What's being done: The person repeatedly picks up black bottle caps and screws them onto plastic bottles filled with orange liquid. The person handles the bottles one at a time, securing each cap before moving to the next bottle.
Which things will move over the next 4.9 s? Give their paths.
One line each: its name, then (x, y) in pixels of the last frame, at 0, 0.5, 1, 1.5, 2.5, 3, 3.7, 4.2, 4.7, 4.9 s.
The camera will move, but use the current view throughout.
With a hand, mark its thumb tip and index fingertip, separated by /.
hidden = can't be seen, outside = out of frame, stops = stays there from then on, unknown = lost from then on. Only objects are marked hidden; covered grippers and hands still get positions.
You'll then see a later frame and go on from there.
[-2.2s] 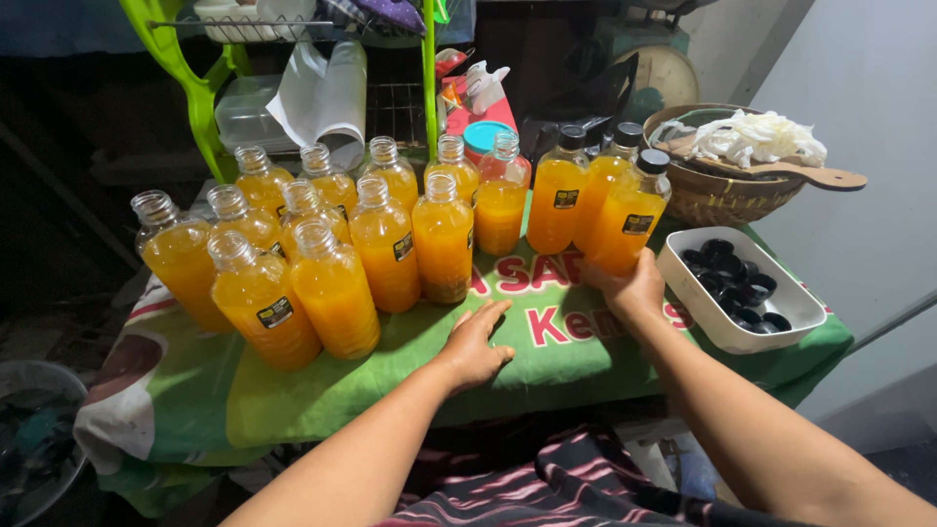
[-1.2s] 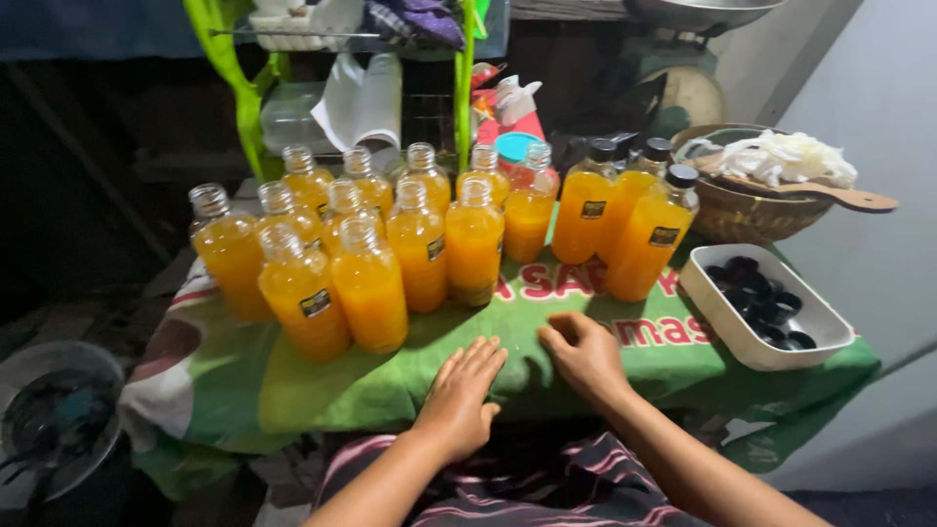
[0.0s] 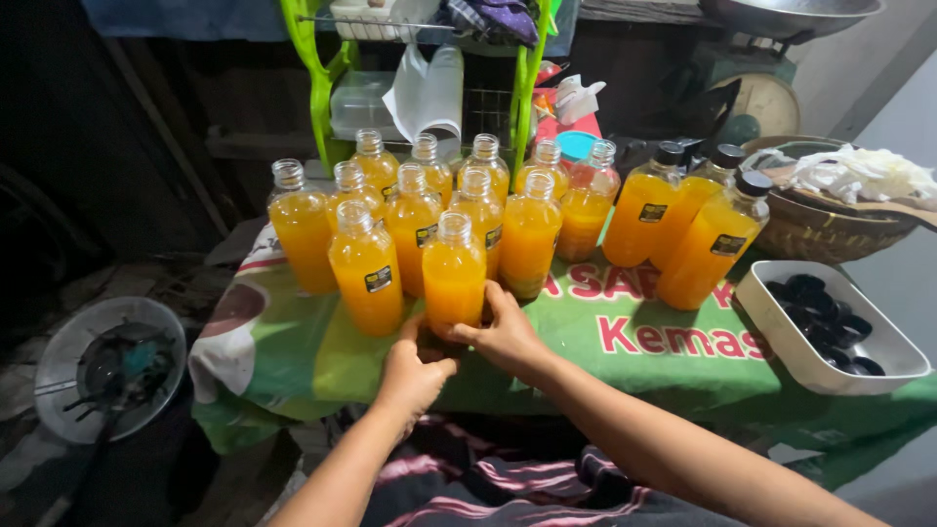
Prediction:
plastic bottle of orange juice: (454, 284) (552, 286) (608, 282) (612, 282) (604, 288) (617, 276) stops
black bottle cap: hidden hidden hidden hidden hidden hidden hidden hidden (747, 240) (701, 212)
left hand: (455, 362)/(439, 316) (538, 358)/(528, 306) (598, 357)/(565, 284) (592, 369)/(577, 288) (586, 350)/(571, 302) (595, 348)/(562, 273) (599, 360)/(580, 274) stops
right hand: (452, 330)/(469, 285) (548, 332)/(567, 290) (577, 320)/(630, 285) (582, 331)/(636, 291) (593, 335)/(608, 281) (581, 312)/(635, 281) (742, 310)/(747, 302) (809, 337)/(801, 321) (738, 247)/(741, 223) (713, 194)/(708, 182)

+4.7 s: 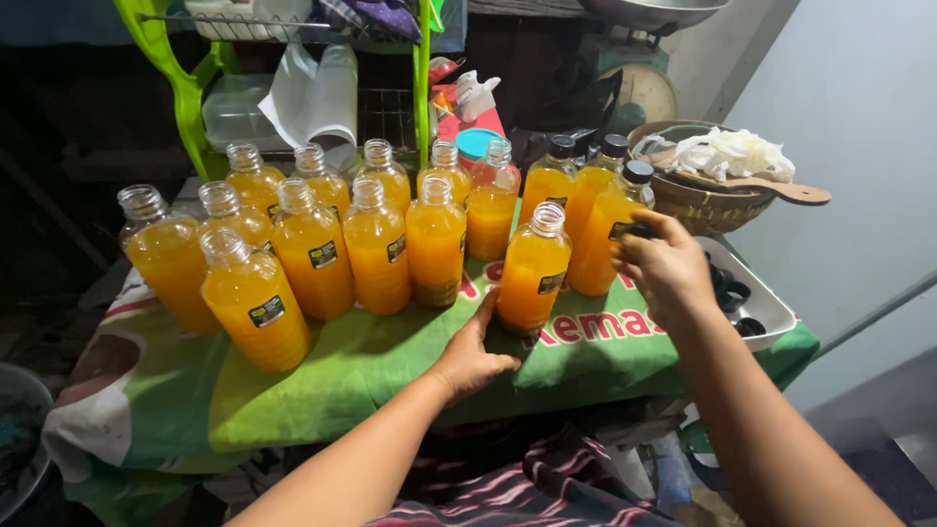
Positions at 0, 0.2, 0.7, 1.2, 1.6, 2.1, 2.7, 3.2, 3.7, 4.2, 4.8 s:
black bottle cap: (638, 231) (595, 210) (548, 210) stops
right hand: (631, 239)/(632, 216) (602, 192)/(598, 181) (539, 221)/(539, 194) (529, 218)/(552, 203) (532, 216)/(548, 203) (531, 213)/(545, 204) (533, 217)/(545, 207) (536, 206)/(529, 192) (530, 206)/(530, 194) stops

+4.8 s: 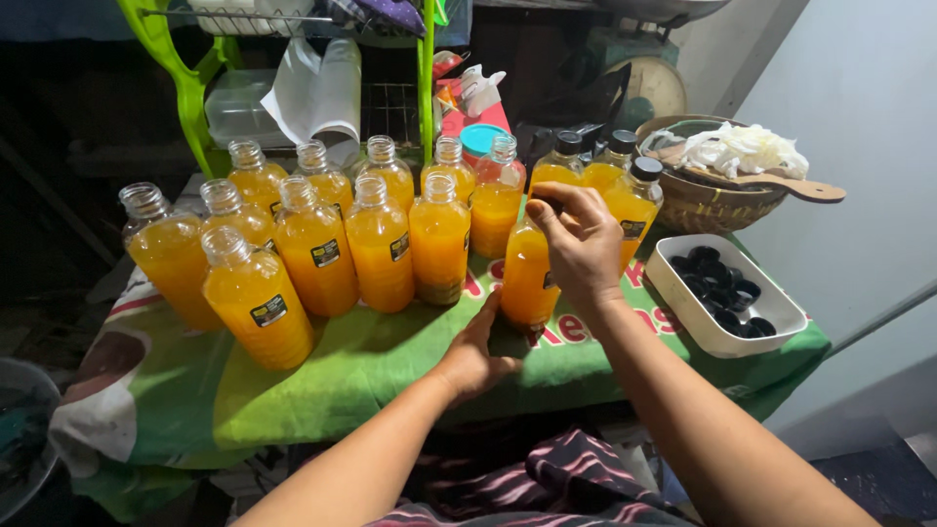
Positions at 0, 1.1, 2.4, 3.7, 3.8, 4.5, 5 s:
plastic bottle of orange juice: (530, 274) (526, 272) (526, 275) (510, 299) stops
black bottle cap: (552, 205) (551, 203) (548, 204) hidden hidden hidden (506, 243)
left hand: (519, 367)/(493, 288) (518, 362)/(492, 287) (518, 366)/(490, 291) (532, 355)/(520, 308) (534, 355)/(523, 306) (531, 355)/(520, 310) (530, 355)/(514, 302)
right hand: (532, 207)/(534, 193) (532, 200)/(539, 188) (528, 208)/(536, 183) (492, 201)/(511, 255) (494, 196)/(516, 251) (486, 184)/(496, 241) (481, 216)/(469, 235)

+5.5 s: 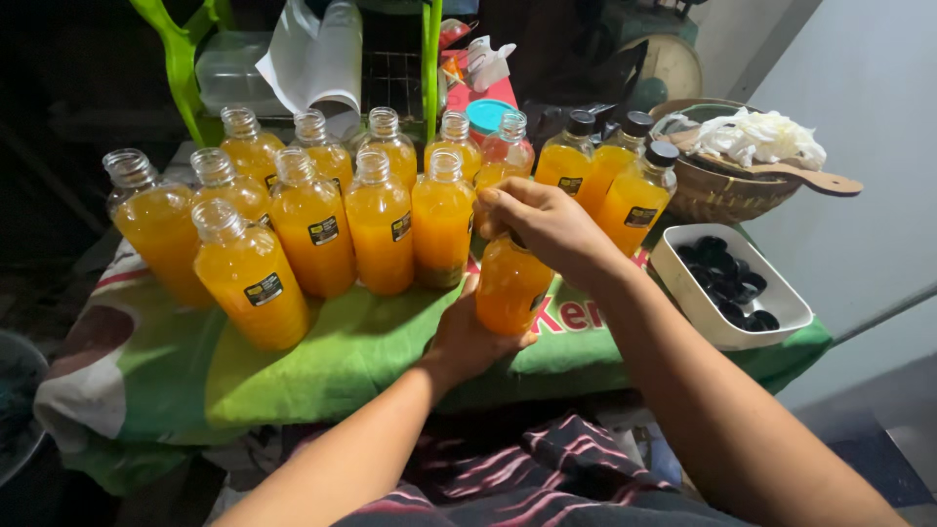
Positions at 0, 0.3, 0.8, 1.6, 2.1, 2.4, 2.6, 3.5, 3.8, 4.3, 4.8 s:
black bottle cap: (520, 231) (534, 223) (535, 224) (531, 218) (530, 217) (532, 223) (532, 219) (529, 215) (527, 221) (530, 215) (526, 212)
left hand: (535, 340)/(522, 290) (536, 337)/(515, 277) (540, 336)/(511, 274) (535, 337)/(523, 280) (537, 337)/(525, 282) (536, 338)/(512, 277) (537, 339)/(515, 277) (536, 337)/(531, 281) (532, 338)/(516, 279) (531, 337)/(512, 281) (534, 334)/(508, 270)
right hand: (490, 197)/(480, 213) (517, 243)/(514, 205) (511, 239)/(524, 209) (520, 228)/(527, 205) (511, 240)/(511, 208) (527, 243)/(503, 213) (509, 243)/(521, 207) (502, 235)/(520, 205) (537, 245)/(504, 218) (517, 239)/(503, 219) (505, 232)/(507, 211)

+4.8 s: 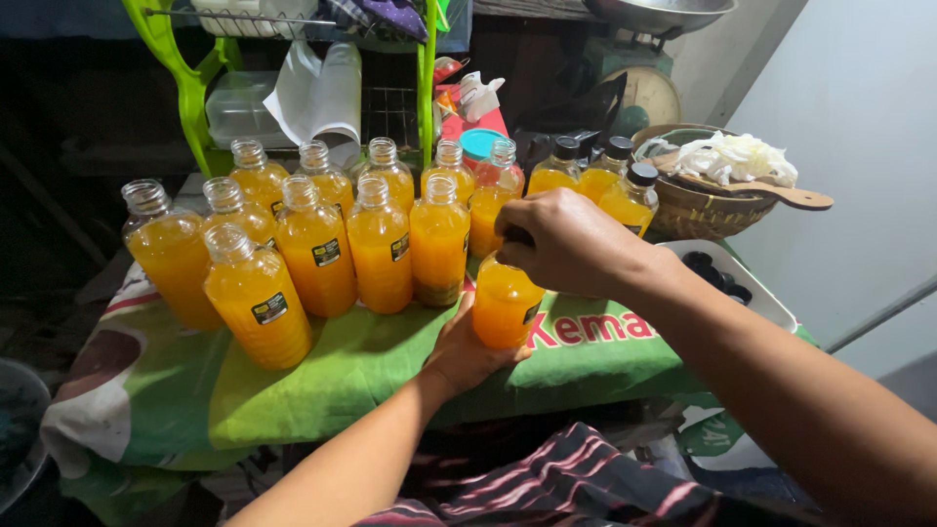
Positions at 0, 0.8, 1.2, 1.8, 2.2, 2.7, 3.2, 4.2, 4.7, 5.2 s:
left hand: (530, 353)/(503, 293) (528, 356)/(506, 301) (527, 357)/(507, 297) (525, 358)/(500, 293) (525, 358)/(504, 300) (526, 357)/(504, 294) (527, 357)/(511, 298) (538, 326)/(507, 271) (537, 329)/(507, 282) (532, 291)/(502, 235)
right hand: (499, 255)/(501, 235) (495, 267)/(505, 248) (518, 275)/(489, 255) (519, 270)/(498, 253) (500, 270)/(484, 245) (523, 259)/(490, 246) (514, 274)/(486, 247) (464, 240)/(476, 249) (477, 255)/(486, 257) (560, 253)/(541, 231)

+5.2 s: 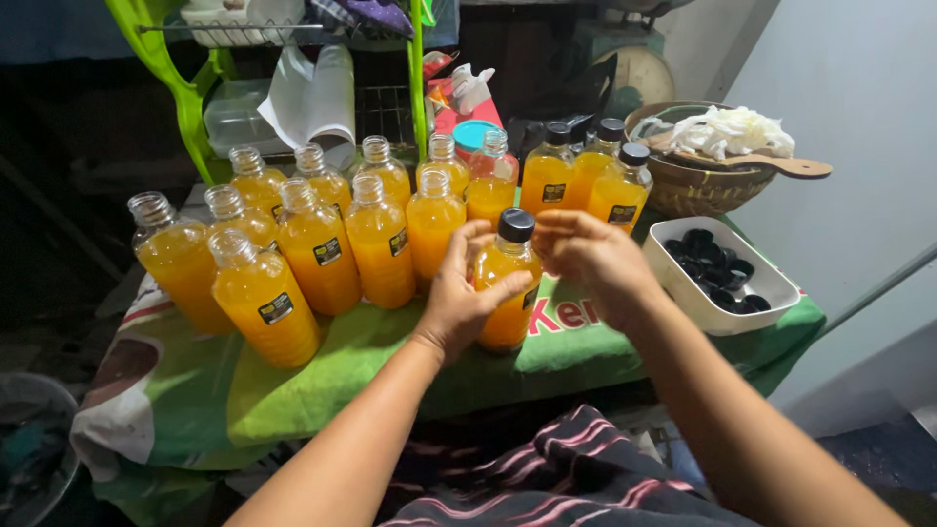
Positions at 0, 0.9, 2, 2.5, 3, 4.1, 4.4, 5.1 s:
left hand: (528, 279)/(496, 225) (549, 240)/(522, 223) (551, 243)/(521, 229) (552, 239)/(530, 206) (551, 243)/(529, 219) (552, 232)/(531, 206) (539, 236)/(533, 213) (534, 243)/(527, 221)
right hand: (555, 239)/(537, 219) (502, 298)/(523, 244) (498, 290)/(524, 239) (500, 287)/(521, 246) (498, 293)/(525, 247) (507, 287)/(528, 244) (501, 288)/(525, 245) (500, 293)/(524, 248)

